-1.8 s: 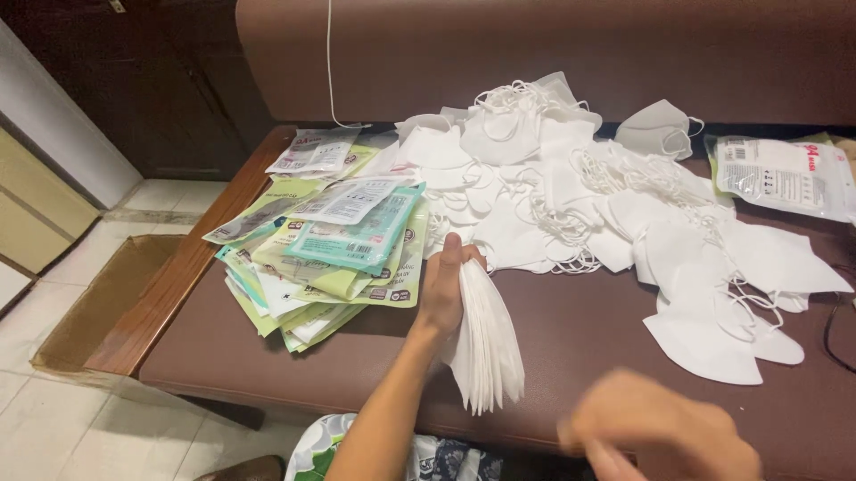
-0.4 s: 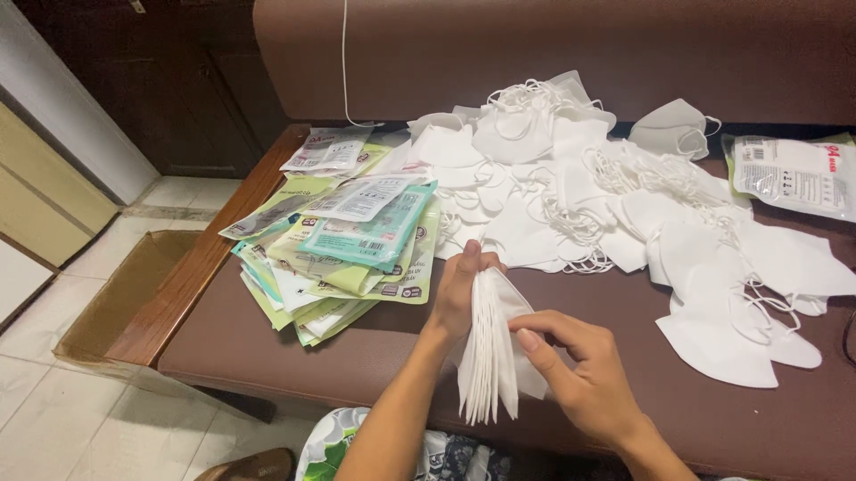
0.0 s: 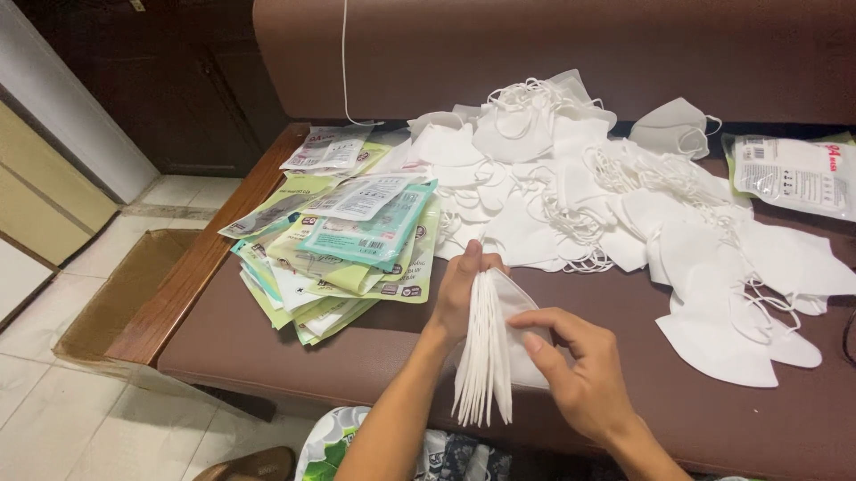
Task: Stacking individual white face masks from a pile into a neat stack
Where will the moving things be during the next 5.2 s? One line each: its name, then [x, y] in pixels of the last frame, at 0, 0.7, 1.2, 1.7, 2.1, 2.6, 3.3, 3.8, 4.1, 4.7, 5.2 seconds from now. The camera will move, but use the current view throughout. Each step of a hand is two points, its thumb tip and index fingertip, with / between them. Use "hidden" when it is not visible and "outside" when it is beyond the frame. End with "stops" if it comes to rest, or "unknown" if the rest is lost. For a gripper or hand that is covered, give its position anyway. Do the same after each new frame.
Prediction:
right hand: [530, 337]/[512, 328] [518, 343]/[513, 333] [515, 354]/[522, 331] [510, 361]/[505, 340] [516, 347]/[519, 340] [530, 345]/[524, 337] [516, 348]/[514, 340] [536, 342]/[534, 321] [517, 345]/[512, 334] [527, 342]/[523, 341] [515, 346]/[516, 345]

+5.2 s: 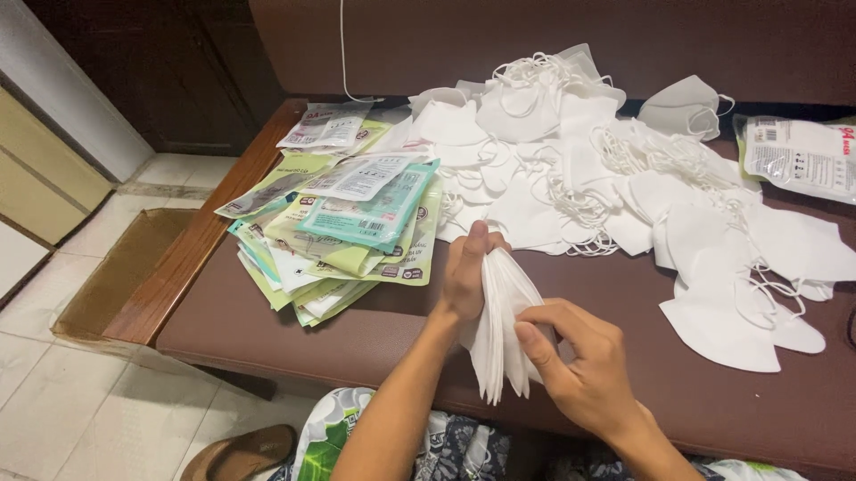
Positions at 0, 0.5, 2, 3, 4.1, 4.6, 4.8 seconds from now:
right hand: [520, 329]/[520, 329] [514, 330]/[515, 334] [540, 336]/[516, 321] [520, 341]/[510, 323] [531, 335]/[533, 328] [509, 338]/[509, 330] [514, 336]/[510, 330]

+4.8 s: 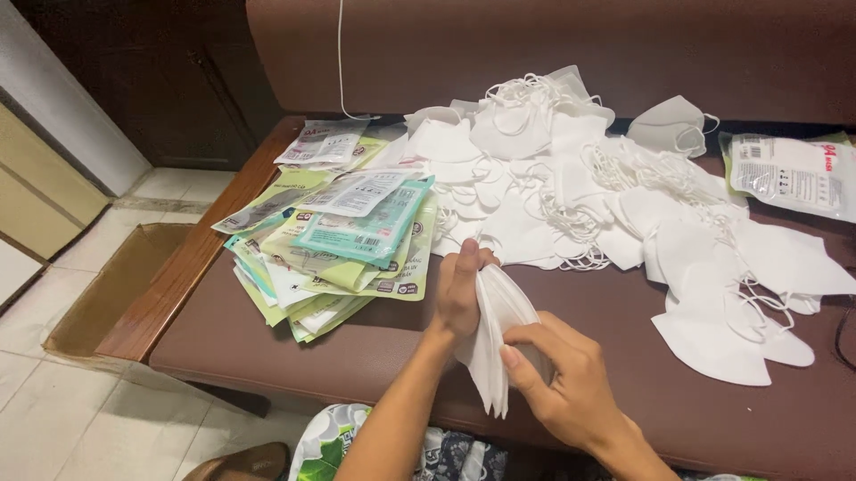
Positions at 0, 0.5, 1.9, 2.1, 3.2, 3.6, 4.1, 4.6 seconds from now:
stack of folded white face masks: [496, 333] [494, 333] [490, 331] [490, 332] [485, 349] [495, 347] stops
right hand: [506, 352]/[503, 346] [513, 350]/[505, 347] [503, 363]/[498, 358] [504, 362]/[497, 359] [514, 361]/[502, 309] [525, 332]/[524, 297] [516, 348]/[508, 339] [530, 341]/[523, 331]

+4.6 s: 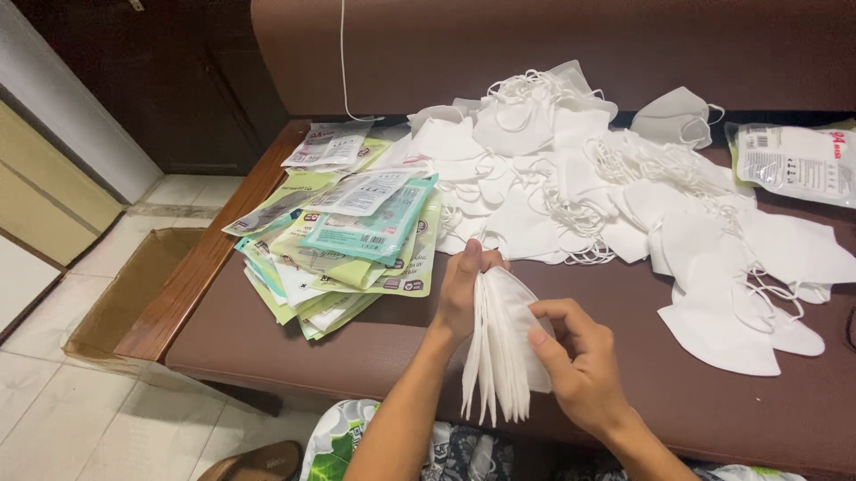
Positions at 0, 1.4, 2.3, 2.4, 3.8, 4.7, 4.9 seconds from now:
right hand: [534, 332]/[527, 323] [534, 336]/[531, 311] [531, 340]/[529, 317] [535, 340]/[529, 319] [526, 349]/[507, 341] [523, 350]/[537, 348] [530, 348]/[519, 344]

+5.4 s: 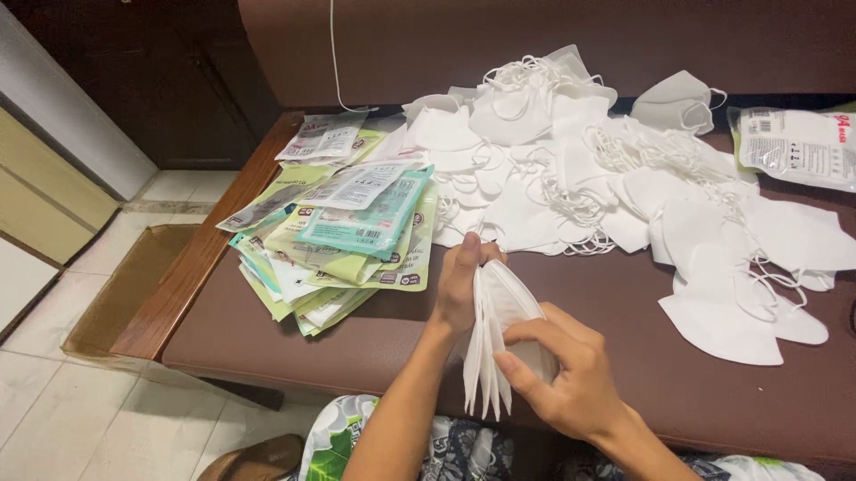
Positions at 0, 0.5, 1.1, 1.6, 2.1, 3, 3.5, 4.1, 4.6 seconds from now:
right hand: [502, 356]/[503, 344] [514, 344]/[531, 359] [526, 343]/[503, 330] [493, 378]/[492, 342] [524, 359]/[529, 356] [505, 356]/[511, 356] [516, 353]/[522, 347] [498, 363]/[497, 350] [507, 355]/[503, 354]

